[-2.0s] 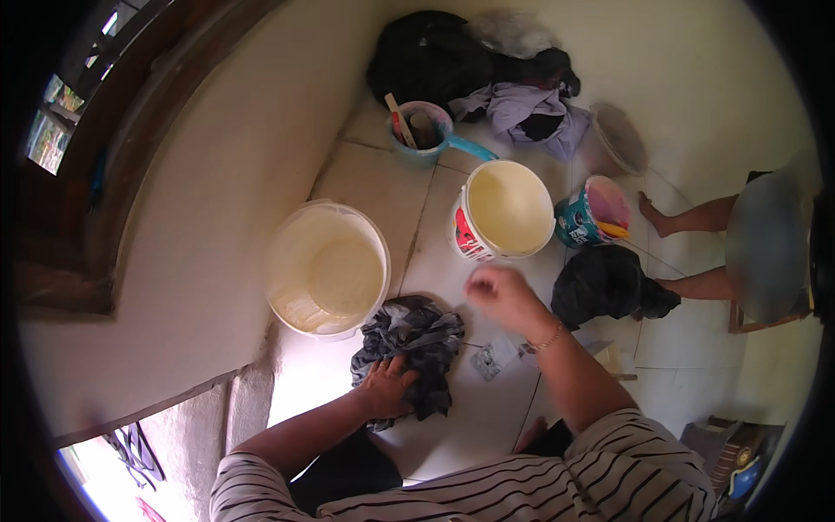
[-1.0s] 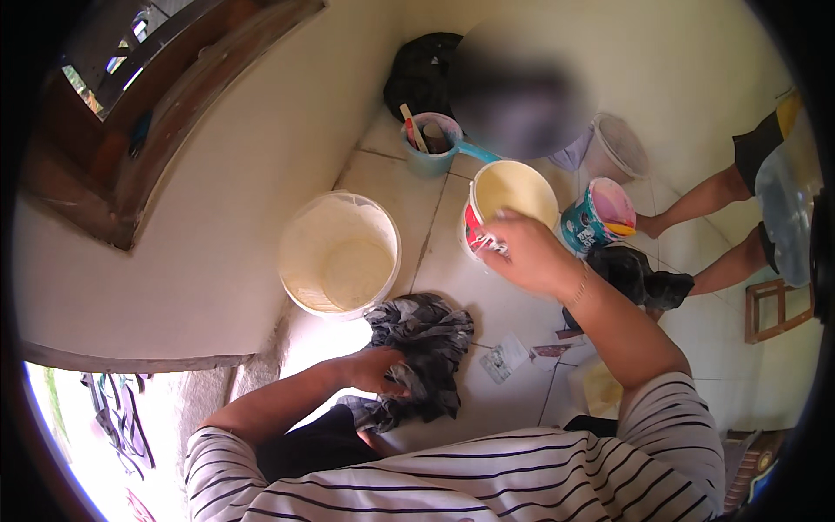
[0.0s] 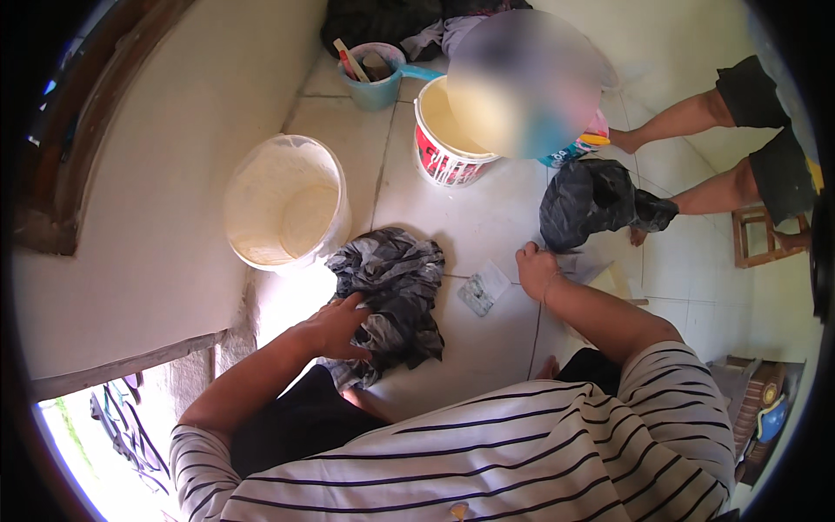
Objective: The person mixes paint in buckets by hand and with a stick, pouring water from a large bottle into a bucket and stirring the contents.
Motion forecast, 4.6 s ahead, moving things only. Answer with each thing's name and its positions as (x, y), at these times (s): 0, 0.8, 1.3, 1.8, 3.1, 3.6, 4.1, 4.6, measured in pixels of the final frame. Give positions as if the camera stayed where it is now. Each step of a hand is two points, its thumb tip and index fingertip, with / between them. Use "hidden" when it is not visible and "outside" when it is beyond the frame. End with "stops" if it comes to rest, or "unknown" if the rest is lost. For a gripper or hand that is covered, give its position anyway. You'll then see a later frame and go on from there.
white paint bucket with red label: (451, 133) (451, 133) (451, 133) (451, 133) (466, 127) stops
wooden stirring stick: (634, 301) (607, 301) (615, 307) (633, 321) (616, 328) stops
left hand: (365, 357)/(369, 312) (368, 354)/(367, 311) (369, 351)/(366, 310) (382, 336)/(379, 298) (434, 137)/(436, 144) (443, 168)/(438, 167) (445, 167)/(437, 170) (447, 171)/(441, 176)
right hand: (528, 266)/(531, 263) (624, 314)/(629, 275) (633, 323)/(644, 319) (653, 329)/(667, 331) (642, 340)/(647, 354) stops

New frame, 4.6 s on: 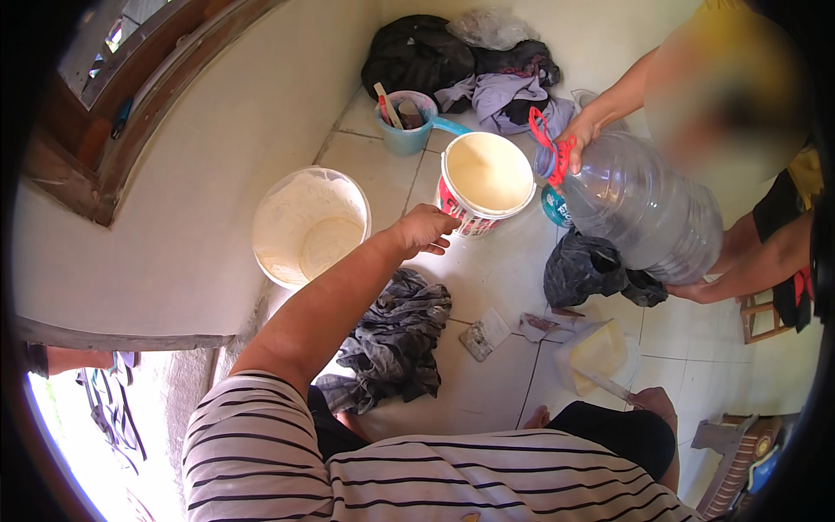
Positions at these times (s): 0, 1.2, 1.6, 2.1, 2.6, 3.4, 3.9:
wooden stirring stick: (605, 384) (607, 382) (609, 383) (607, 382) (607, 381) (607, 382) (624, 375)
left hand: (462, 222)/(456, 226) (466, 225)/(456, 227) (468, 208)/(456, 218) (465, 198)/(451, 209) (468, 201)/(458, 210) (470, 197)/(460, 207) (466, 193)/(456, 202)
right hand: (629, 401)/(636, 411) (631, 394)/(638, 404) (633, 392)/(639, 401) (632, 396)/(637, 406) (633, 394)/(638, 403) (634, 394)/(639, 403) (646, 395)/(642, 402)

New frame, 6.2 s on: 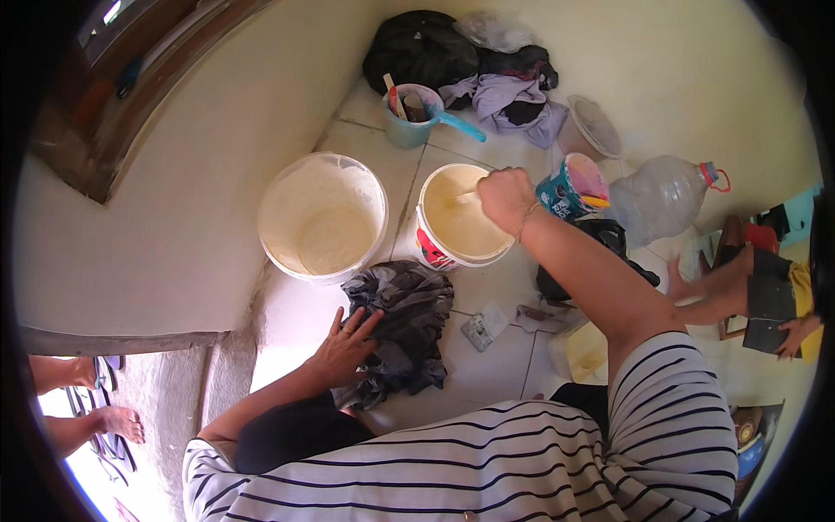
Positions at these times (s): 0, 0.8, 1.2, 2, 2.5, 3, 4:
wooden stirring stick: (468, 197) (451, 229) (465, 244) (473, 245) (458, 240) (456, 218) (486, 211)
left hand: (367, 373)/(381, 336) (356, 368)/(369, 346) (356, 366)/(365, 347) (367, 358)/(377, 344) stops
right hand: (486, 198)/(487, 198) (473, 226)/(475, 228) (478, 228)/(481, 230) (486, 231)/(489, 231) (480, 229)/(484, 230) (480, 218)/(485, 219) (504, 217)/(507, 219)

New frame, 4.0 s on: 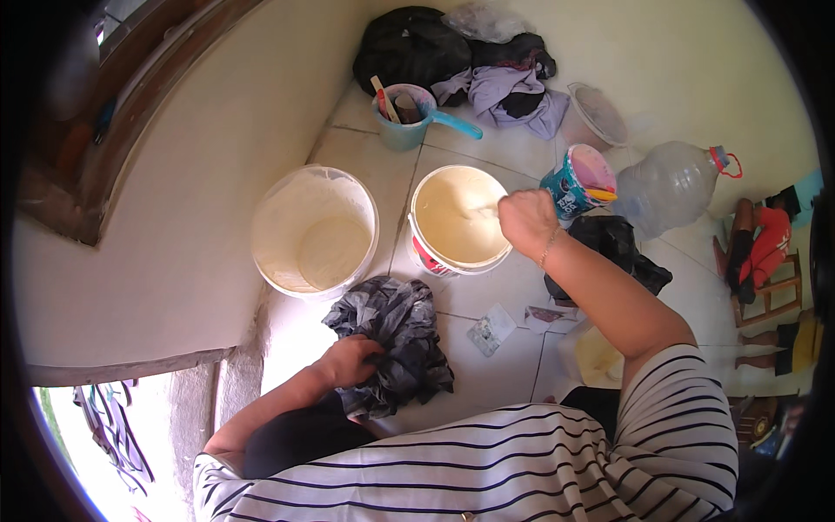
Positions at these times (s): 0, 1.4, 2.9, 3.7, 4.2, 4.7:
wooden stirring stick: (484, 213) hidden (469, 224) (467, 235) (461, 237) (458, 217)
right hand: (504, 218)/(508, 220) (490, 221)/(493, 225) (465, 218)/(470, 210) (468, 225)/(480, 216) (467, 232)/(478, 225) (466, 218)/(474, 213)

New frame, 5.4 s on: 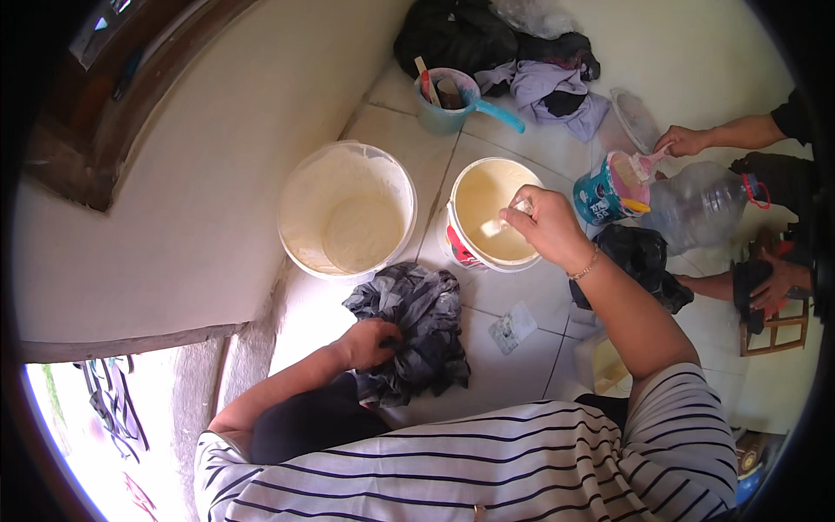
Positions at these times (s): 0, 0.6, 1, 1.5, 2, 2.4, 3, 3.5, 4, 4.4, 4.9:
wooden stirring stick: (500, 222) (522, 209) (517, 199) (536, 220) (579, 198) (610, 190) (577, 193) (500, 221) (504, 216) (512, 234) (508, 234)
left hand: (392, 353)/(400, 339) (393, 354)/(401, 339) (392, 354)/(401, 340) (392, 355)/(400, 341) (393, 354)/(400, 340) (392, 354)/(400, 341) (391, 355)/(399, 341) (390, 355)/(399, 342) (393, 354)/(399, 340) (391, 354)/(399, 342) (393, 385)/(399, 338)
right hand: (512, 217)/(522, 215) (526, 209)/(540, 204) (525, 202)/(535, 196) (537, 217)/(546, 209) (636, 178)/(636, 185) (668, 180)/(667, 188) (610, 178)/(614, 176) (510, 217)/(517, 213) (512, 210)/(521, 208) (521, 221)/(528, 218) (518, 235)/(528, 226)

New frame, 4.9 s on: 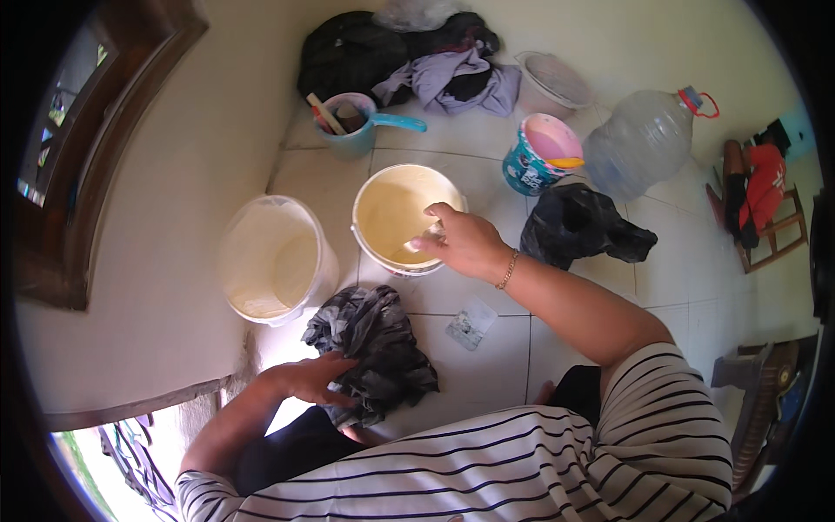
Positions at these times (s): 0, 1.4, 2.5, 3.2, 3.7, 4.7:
wooden stirring stick: (424, 238) (446, 236) stops
black plastic bag: (581, 227) (550, 256) (564, 291) (557, 129) (479, 138) (437, 135)
left hand: (354, 405)/(356, 361) (560, 300)/(551, 271) (525, 292)/(522, 286) (389, 387)/(413, 327) (398, 381)/(418, 323) (393, 377)/(415, 319)
right hand: (425, 237)/(439, 224) (545, 259)/(533, 256) (572, 262)/(553, 263) (562, 63)/(534, 58) (477, 136)/(480, 138) (540, 323)/(527, 300)

